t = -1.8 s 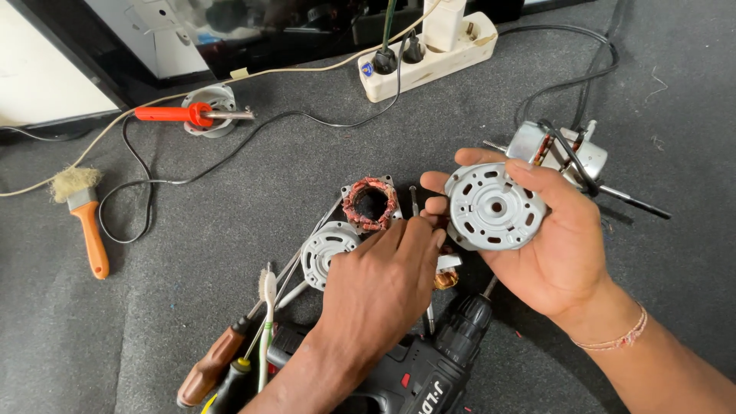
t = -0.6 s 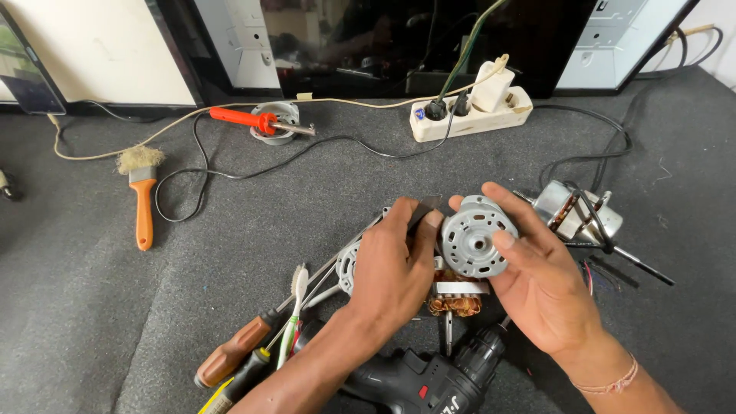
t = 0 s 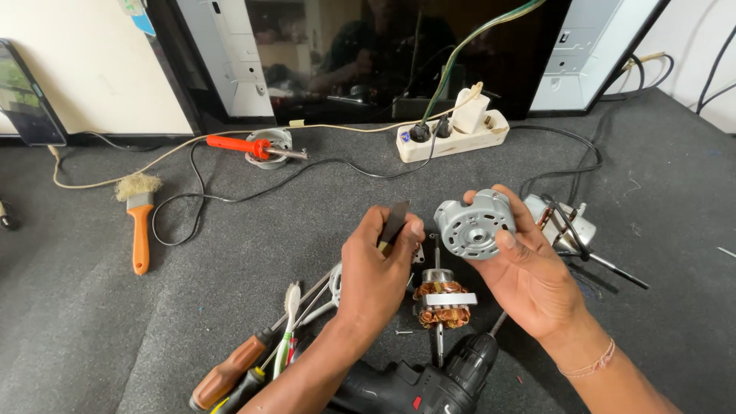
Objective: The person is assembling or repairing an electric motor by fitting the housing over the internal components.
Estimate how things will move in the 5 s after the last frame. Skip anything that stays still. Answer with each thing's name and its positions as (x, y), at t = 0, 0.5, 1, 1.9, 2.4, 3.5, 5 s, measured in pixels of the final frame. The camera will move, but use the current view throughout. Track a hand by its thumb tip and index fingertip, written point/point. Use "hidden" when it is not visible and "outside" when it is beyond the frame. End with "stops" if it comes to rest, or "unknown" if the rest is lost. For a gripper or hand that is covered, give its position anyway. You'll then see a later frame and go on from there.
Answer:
silver perforated motor end cover: (475, 227) (473, 231) (473, 232) (466, 234) (467, 228) (487, 216) (478, 208)
small flat metal blade: (393, 224) (408, 225) (419, 224) (414, 219) (414, 216) (463, 247) (438, 228)
left hand: (421, 228)/(414, 234) (428, 227)/(428, 232) (432, 230)/(433, 244) (423, 225)/(432, 234) (421, 223)/(430, 236) (452, 252)/(451, 249) (428, 240)/(420, 241)
right hand: (503, 243)/(500, 191) (501, 246)/(493, 193) (497, 241)/(485, 192) (482, 276)/(478, 189) (483, 266)/(479, 185) (525, 226)/(492, 181) (502, 235)/(499, 173)

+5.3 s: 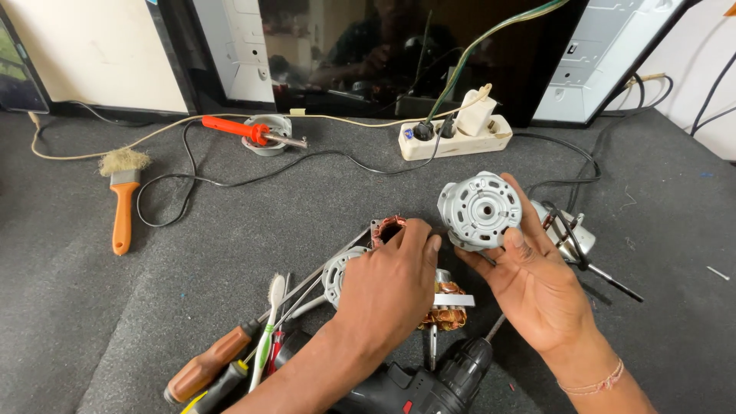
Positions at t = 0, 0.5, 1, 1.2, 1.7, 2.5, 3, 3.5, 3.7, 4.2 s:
silver perforated motor end cover: (481, 212) (480, 213) (480, 214) (481, 214) (471, 225) (470, 216) (468, 238) (498, 252) (517, 240) (518, 232)
small flat metal blade: (438, 230) (438, 231) (434, 224) (437, 229) (424, 214) (422, 222) (421, 214) (429, 219) (458, 248) (471, 258)
left hand: (430, 243)/(417, 244) (430, 243)/(418, 243) (427, 235)/(416, 236) (429, 238)/(418, 243) (419, 224)/(406, 231) (434, 224)/(437, 240) (421, 217)/(424, 242) (419, 216)/(436, 234) (450, 256)/(447, 261) (459, 265)/(452, 266)
right hand: (507, 241)/(502, 178) (505, 238)/(498, 178) (506, 240)/(497, 179) (510, 237)/(496, 178) (504, 241)/(483, 186) (517, 232)/(487, 195) (522, 239)/(480, 224) (543, 227)/(481, 205) (567, 222)/(511, 192) (571, 221)/(520, 186)

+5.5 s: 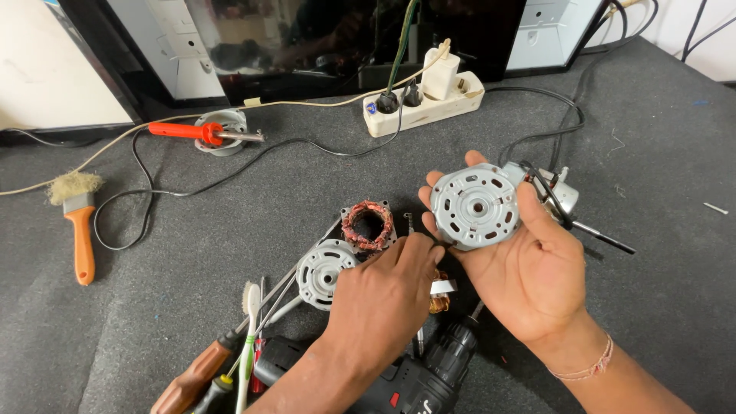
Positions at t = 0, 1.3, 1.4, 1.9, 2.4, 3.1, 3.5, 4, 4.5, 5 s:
right hand: (524, 188)/(471, 158) (513, 199)/(481, 163) (515, 200)/(480, 164) (514, 199)/(479, 166) (512, 198)/(479, 166) (513, 195)/(478, 167) (514, 197)/(478, 167) (510, 197)/(477, 167) (505, 200)/(471, 168) (502, 198)/(466, 169)

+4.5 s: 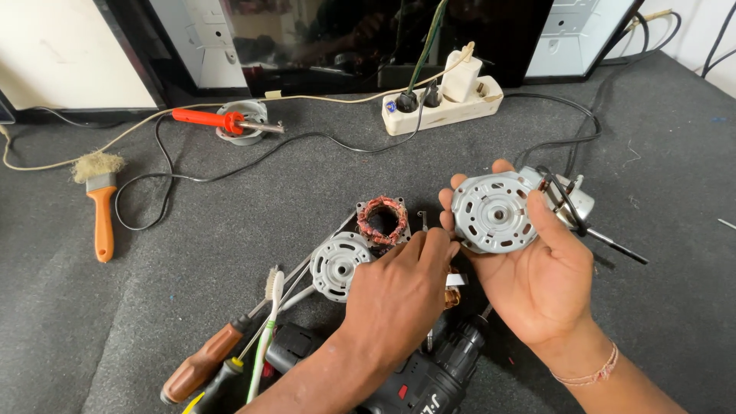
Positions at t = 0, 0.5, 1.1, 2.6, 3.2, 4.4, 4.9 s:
small flat metal blade: (459, 240) (457, 241) (453, 238) (452, 233) (452, 237) (445, 226) (425, 228)
left hand: (450, 247)/(433, 250) (448, 248)/(431, 251) (446, 245)/(430, 239) (441, 242)/(429, 245) (442, 242)/(428, 251) (432, 232)/(418, 238) (443, 238)/(434, 234)
right hand: (533, 200)/(499, 167) (530, 197)/(493, 167) (531, 195)/(491, 168) (535, 195)/(494, 170) (535, 196)/(495, 169) (542, 195)/(499, 166) (548, 188)/(499, 164)

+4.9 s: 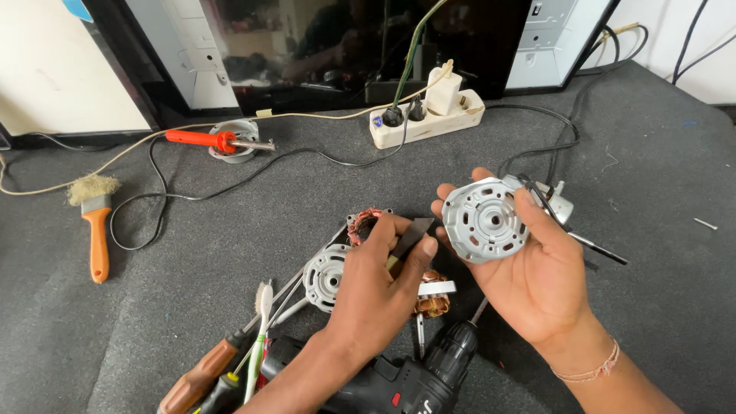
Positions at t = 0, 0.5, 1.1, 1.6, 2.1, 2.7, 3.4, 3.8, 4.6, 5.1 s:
small flat metal blade: (411, 238) (435, 243) hidden hidden hidden hidden hidden hidden hidden hidden
left hand: (427, 247)/(420, 244) (431, 254)/(429, 248) (429, 270)/(431, 248) (429, 276)/(432, 249) (426, 273)/(428, 250) (429, 275)/(430, 253) (438, 286)/(434, 256) (434, 282)/(430, 256) (428, 277)/(426, 256) (430, 283)/(428, 257)

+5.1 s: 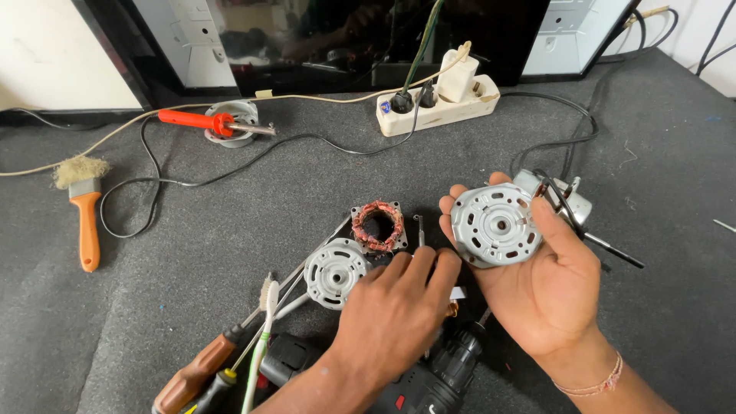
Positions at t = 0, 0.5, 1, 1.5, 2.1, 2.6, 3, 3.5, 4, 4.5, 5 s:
silver perforated motor end cover: (497, 225) (490, 225) (483, 223) (483, 236) (464, 235) (459, 233) (468, 247) (479, 232) (466, 233) (456, 240) (450, 239)
small flat metal blade: hidden hidden hidden (439, 251) (422, 238) (409, 227) (423, 225) (440, 235) (428, 235) hidden hidden
left hand: (442, 285)/(441, 259) (430, 269)/(430, 259) (426, 274)/(433, 257) (433, 258)/(423, 264) (470, 288)/(425, 207) (449, 240)/(433, 222) (420, 226)/(433, 222) (428, 243)/(427, 237) (418, 247)/(406, 248) (412, 241)/(404, 244) (411, 238)/(408, 245)
right hand: (537, 207)/(495, 179) (527, 201)/(487, 182) (526, 192)/(474, 179) (524, 190)/(461, 193) (492, 279)/(464, 179) (477, 239)/(458, 219) (478, 219)/(476, 229) (504, 229)/(470, 184) (484, 244)/(444, 184) (484, 244)/(441, 182) (473, 242)/(441, 189)

